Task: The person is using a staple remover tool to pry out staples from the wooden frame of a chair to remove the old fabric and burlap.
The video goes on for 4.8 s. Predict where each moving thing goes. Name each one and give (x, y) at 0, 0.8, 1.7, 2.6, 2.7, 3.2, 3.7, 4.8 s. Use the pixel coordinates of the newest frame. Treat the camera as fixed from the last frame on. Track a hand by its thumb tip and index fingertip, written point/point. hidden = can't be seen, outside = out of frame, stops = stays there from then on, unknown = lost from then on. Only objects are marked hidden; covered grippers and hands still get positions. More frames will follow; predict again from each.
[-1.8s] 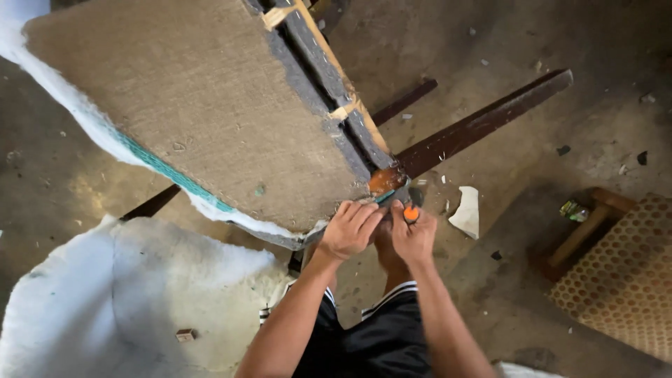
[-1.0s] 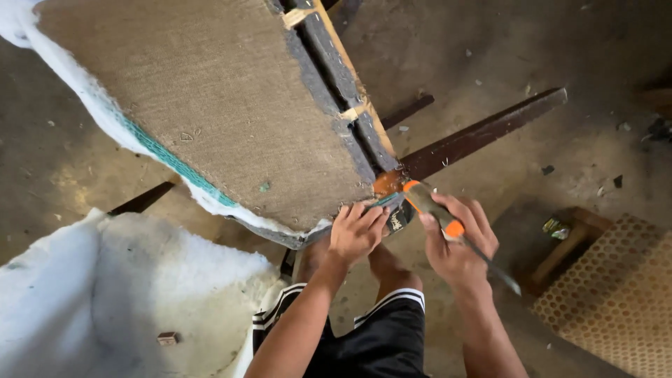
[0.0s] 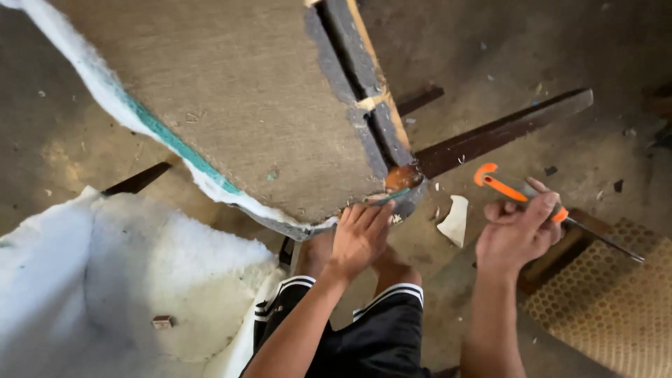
partly stripped armchair with burlap and grey fabric: (268, 110) (280, 119) (293, 129) (295, 128) (289, 123) (287, 125) (285, 122) (292, 124)
orange-handled staple remover: (548, 209) (502, 193) (389, 227) (364, 242) (365, 242) (360, 246) (362, 246) (342, 250)
left hand: (386, 219)/(393, 203) (354, 210)/(362, 223) (332, 237)/(343, 247) (327, 240)/(328, 264) (324, 234)/(325, 266) (294, 237)/(305, 253) (273, 228)/(283, 246) (296, 256)/(299, 268)
right hand: (556, 195)/(527, 184) (496, 178)/(479, 172) (374, 230)/(372, 241) (352, 233)/(352, 252) (352, 235)/(352, 254) (347, 239)/(345, 260) (348, 237)/(346, 258) (327, 249)/(326, 264)

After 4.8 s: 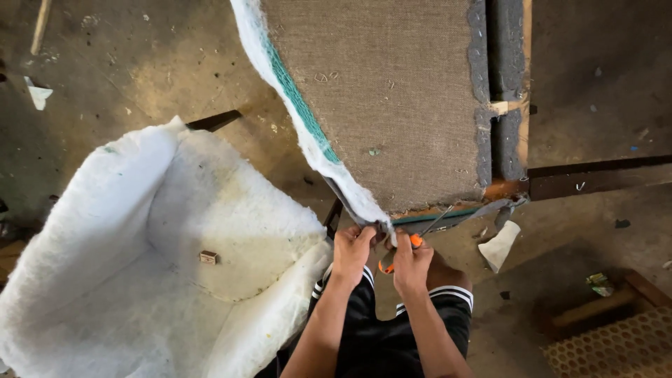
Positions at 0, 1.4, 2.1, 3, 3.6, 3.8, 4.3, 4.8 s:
partly stripped armchair with burlap and grey fabric: (404, 105) (407, 109) (409, 119) (410, 112) (405, 116) (399, 114) (371, 89) (374, 73)
orange-handled staple remover: (415, 242) (421, 237) (417, 238) (414, 241) (419, 252) (421, 243) (476, 256) (530, 269)
left hand: (372, 234)/(372, 247) (372, 238)/(367, 257) (382, 219)/(386, 232) (385, 228)/(384, 238) (394, 235)/(369, 217) (384, 228)/(378, 216) (324, 167)/(352, 161) (358, 171)/(360, 184)
right hand: (399, 236)/(396, 251) (399, 233)/(403, 250) (398, 230)/(399, 247) (399, 238)/(400, 252) (412, 244)/(409, 259) (410, 241)/(407, 252) (448, 219)/(452, 220) (564, 242)/(548, 251)

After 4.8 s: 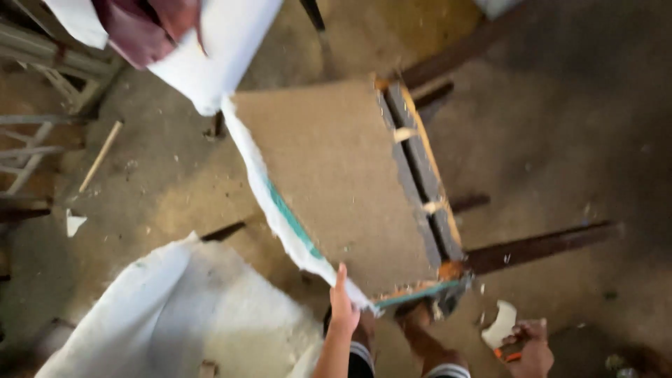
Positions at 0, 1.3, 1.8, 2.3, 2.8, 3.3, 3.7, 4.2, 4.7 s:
partly stripped armchair with burlap and grey fabric: (346, 194) (411, 264) (392, 218) (380, 177) (394, 192) (418, 213) (429, 241) (477, 269) (500, 245)
orange-handled staple remover: (517, 349) (663, 208) (523, 261) (435, 294) (551, 278) (577, 265) (553, 364) outside outside
left hand: (343, 268)/(346, 279) (381, 309)/(383, 313) (304, 196)/(306, 196) (268, 87)/(275, 89) (279, 123)/(275, 115) (298, 182)/(284, 158) (350, 166)/(347, 165) (496, 151)/(486, 155) (480, 276)/(468, 256)
right hand: (538, 317)/(526, 327) (633, 179)/(642, 199) unknown

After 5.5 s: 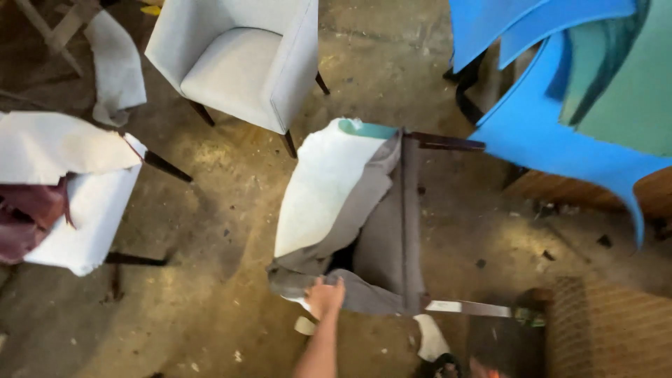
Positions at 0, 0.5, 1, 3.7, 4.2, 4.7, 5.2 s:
partly stripped armchair with burlap and grey fabric: (357, 220) (361, 221) (361, 221) (358, 193) (336, 194) (336, 209) (295, 223)
left hand: (339, 278)/(321, 278) outside (448, 341)/(448, 348) (362, 274)/(357, 279) (316, 265)/(311, 271) (263, 265)/(252, 283) (203, 260)/(189, 273)

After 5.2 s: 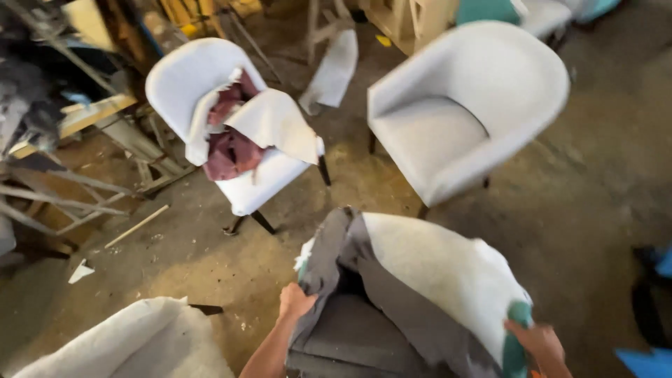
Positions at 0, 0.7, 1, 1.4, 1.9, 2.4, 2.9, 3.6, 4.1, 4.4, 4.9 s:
partly stripped armchair with burlap and grey fabric: (394, 310) (372, 285) (351, 277) (340, 277) (355, 269) (348, 272) (348, 272) (336, 275) (334, 282) (343, 290) (337, 291)
orange-handled staple remover: hidden outside outside outside (388, 370) outside outside outside outside outside outside
left hand: (317, 295)/(301, 294) (305, 243)/(294, 236) (297, 231)/(285, 225) (300, 217)/(291, 211) (315, 216)/(305, 209) (318, 223)/(311, 201) (271, 334)/(273, 326) (358, 364)/(352, 354) (348, 376)/(339, 360) outside/(340, 361) (344, 377)/(338, 363)
right hand: (504, 322)/(525, 342) (456, 340)/(466, 366) (423, 340)/(436, 368) (394, 341)/(396, 370) (397, 333)/(399, 359) (397, 351)/outside outside outside outside outside outside

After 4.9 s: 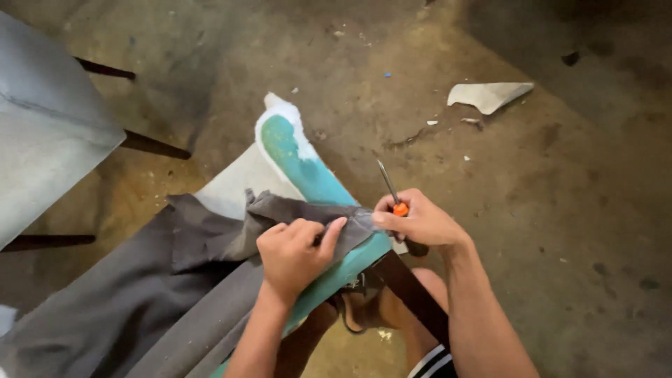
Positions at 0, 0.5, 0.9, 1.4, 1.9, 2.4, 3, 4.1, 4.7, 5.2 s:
partly stripped armchair with burlap and grey fabric: (231, 262) (241, 246) (257, 233) (253, 233) (255, 233) (256, 233) (257, 231) (252, 227) stops
orange-handled staple remover: (400, 208) (389, 194) (395, 184) (398, 187) (401, 189) (407, 192) (414, 198) stops
left hand: (340, 220)/(319, 236) (388, 246)/(394, 232) (384, 230)/(387, 228) (392, 241)/(381, 222) (392, 239)/(385, 228) (391, 241)/(401, 222) (395, 227)/(396, 222) (383, 229)/(400, 221) (393, 230)/(397, 226) (382, 236)/(380, 235)
right hand: (373, 220)/(378, 222) (358, 215)/(391, 212) (379, 205)/(401, 201) (367, 209)/(415, 199) (376, 206)/(411, 204) (382, 210)/(420, 206) (406, 209)/(411, 218) (408, 207)/(426, 213) (406, 206)/(426, 212) (401, 205)/(428, 207)

